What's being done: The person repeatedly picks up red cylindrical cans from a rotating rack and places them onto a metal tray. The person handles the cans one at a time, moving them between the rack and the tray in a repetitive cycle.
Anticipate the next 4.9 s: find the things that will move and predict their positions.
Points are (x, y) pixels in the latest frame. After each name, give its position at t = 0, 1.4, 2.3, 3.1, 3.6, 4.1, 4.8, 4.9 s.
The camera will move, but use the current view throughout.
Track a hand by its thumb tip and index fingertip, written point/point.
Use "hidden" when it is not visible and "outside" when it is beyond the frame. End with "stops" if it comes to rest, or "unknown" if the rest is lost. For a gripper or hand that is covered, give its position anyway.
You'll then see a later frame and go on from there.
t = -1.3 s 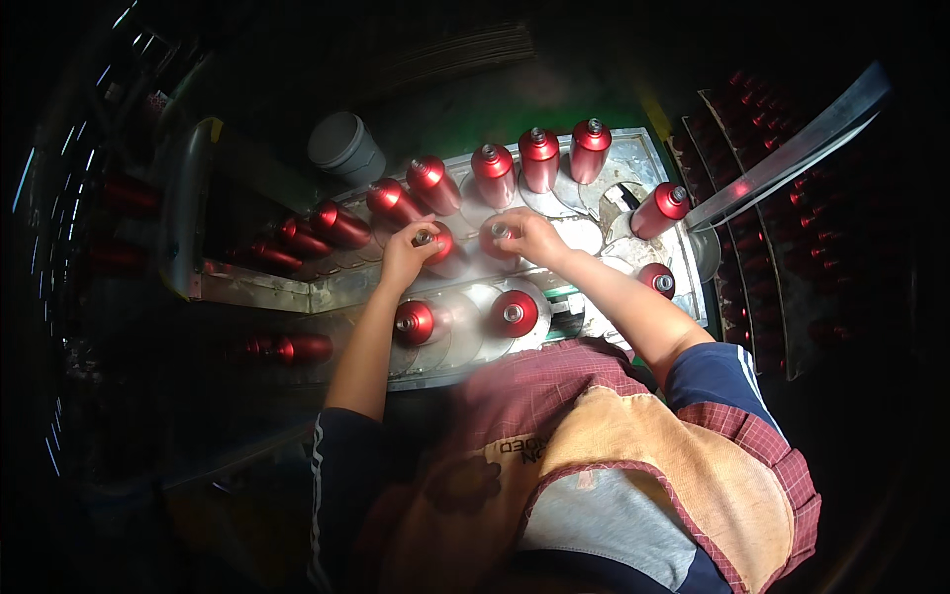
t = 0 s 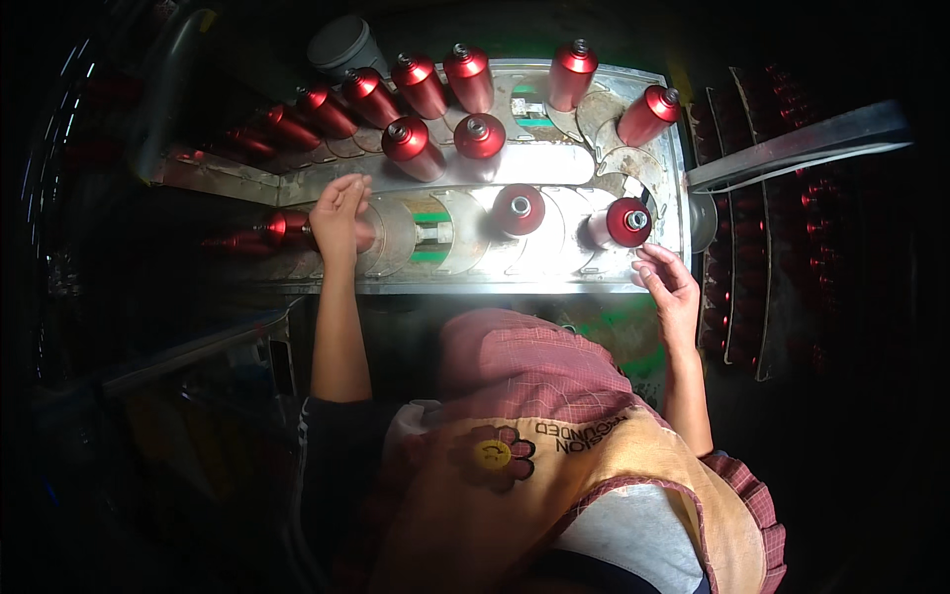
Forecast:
red metal can: hidden hidden hidden hidden (505, 389) (353, 230) (379, 167) (379, 167)
red metal can: hidden (848, 283) (845, 292) (752, 363) (507, 323) (397, 203) (459, 196) (459, 196)
red metal can: hidden (849, 353) (816, 382) (783, 425) (663, 362) (469, 235) (561, 189) (561, 189)
red metal can: hidden (858, 361) (833, 381) (775, 388) (622, 332) (444, 201) (515, 189) (515, 189)
left hand: (356, 183)/(359, 176) (841, 262)/(841, 258) (841, 299)/(842, 290) (734, 369)/(736, 350) (489, 332)/(484, 322) (406, 210)/(406, 199) (417, 170)/(413, 147) (443, 158)/(439, 129)
right hand: (642, 271)/(644, 247) (843, 356)/(848, 357) (832, 382)/(833, 384) (779, 400)/(781, 384) (647, 353)/(640, 330) (452, 217)/(452, 201) (564, 177)/(571, 142) (554, 158)/(557, 114)

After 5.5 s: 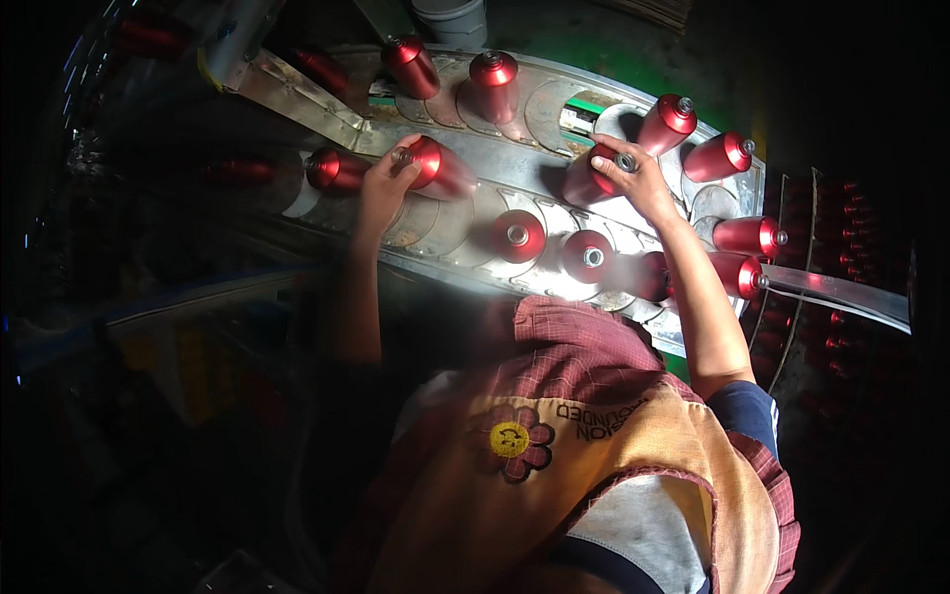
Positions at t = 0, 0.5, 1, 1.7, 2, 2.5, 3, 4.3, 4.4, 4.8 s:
red metal can: (438, 168) (645, 246) (645, 246) (645, 246) (645, 246) hidden hidden hidden hidden hidden
red metal can: (594, 175) (532, 235) (604, 269) (684, 268) (684, 268) hidden hidden hidden hidden hidden
red metal can: (338, 171) (431, 207) (500, 226) (609, 241) (609, 241) hidden hidden hidden hidden hidden
red metal can: hidden hidden hidden hidden hidden (851, 336) (851, 336) (823, 316) (815, 309) (806, 297)
red metal can: hidden hidden hidden hidden hidden (847, 359) (847, 359) (848, 364) (832, 362) (828, 355)
left hand: (419, 165)/(419, 138) (429, 213)/(410, 185) (479, 204)/(465, 186) (745, 382)/(743, 378) (775, 409)/(772, 405) (839, 335)/(837, 333) (841, 318)/(848, 308) (815, 292)/(817, 311) (805, 292)/(809, 312) (796, 282)/(800, 302)
right hand: (594, 163)/(595, 138) (530, 250)/(530, 220) (615, 286)/(624, 257) (771, 427)/(780, 405) (783, 438)/(789, 427) (810, 416)/(815, 411) (847, 364)/(854, 354) (856, 359)/(853, 349) (838, 355)/(836, 347) (833, 351)/(834, 344)

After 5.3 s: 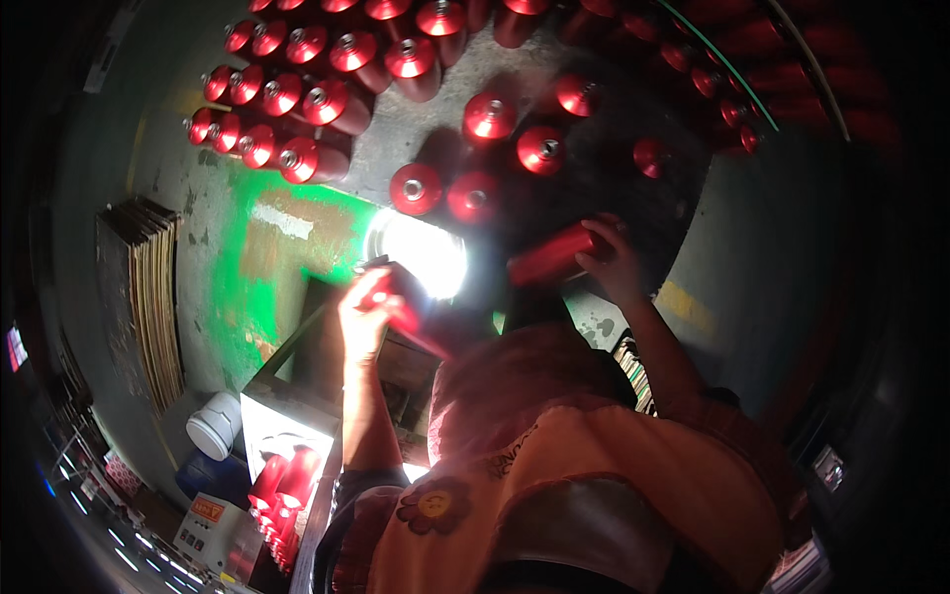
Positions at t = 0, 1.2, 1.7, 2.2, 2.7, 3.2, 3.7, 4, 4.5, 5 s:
red metal can: (411, 315) hidden hidden hidden (442, 546) (382, 558) (362, 564) (306, 579) (278, 516) hidden
red metal can: (558, 255) (560, 207) (572, 282) (584, 431) (492, 518) (385, 548) (367, 534) (367, 534) (367, 534) hidden
red metal can: (473, 196) (442, 205) (452, 233) (465, 363) (419, 460) (357, 493) (366, 431) (366, 431) (366, 431) hidden
red metal can: (542, 150) (511, 154) (538, 216) (543, 330) (477, 402) (373, 417) (396, 358) (396, 358) (396, 358) hidden
left hand: (397, 302)/(389, 274) (474, 218)/(454, 190) (471, 282)/(469, 263) (479, 488)/(474, 479) (424, 551)/(417, 549) (360, 563)/(353, 561) (334, 573)/(323, 566) outside/(273, 590) (250, 535)/(244, 531) (370, 532)/(367, 521)
right hand: (577, 256)/(580, 226) (530, 173)/(530, 142) (560, 267)/(559, 249) (561, 435)/(552, 424) (473, 527)/(459, 522) (371, 552)/(360, 547) (347, 531)/(334, 525) (357, 509)/(345, 507) (477, 447)/(474, 439) (578, 354)/(574, 343)

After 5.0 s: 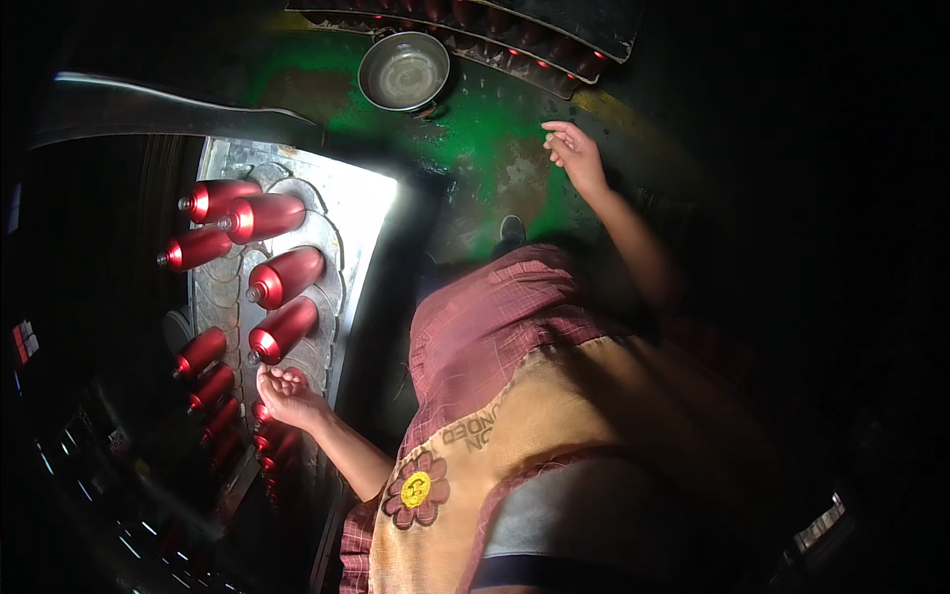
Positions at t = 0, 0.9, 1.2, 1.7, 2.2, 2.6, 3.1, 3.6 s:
red metal can: outside outside outside hidden hidden hidden hidden (358, 461)
red metal can: outside outside outside outside outside outside (351, 296) (325, 443)
red metal can: outside outside outside outside outside outside (438, 211) (314, 427)
red metal can: outside outside outside outside outside (575, 13) (504, 204) hidden
left hand: (256, 380)/(258, 366) outside outside outside outside (417, 18)/(416, 16) (374, 280)/(358, 267) (336, 451)/(328, 449)
right hand: (546, 140)/(540, 129) outside outside outside outside (557, 22)/(549, 10) (491, 176)/(470, 165) (352, 395)/(339, 397)

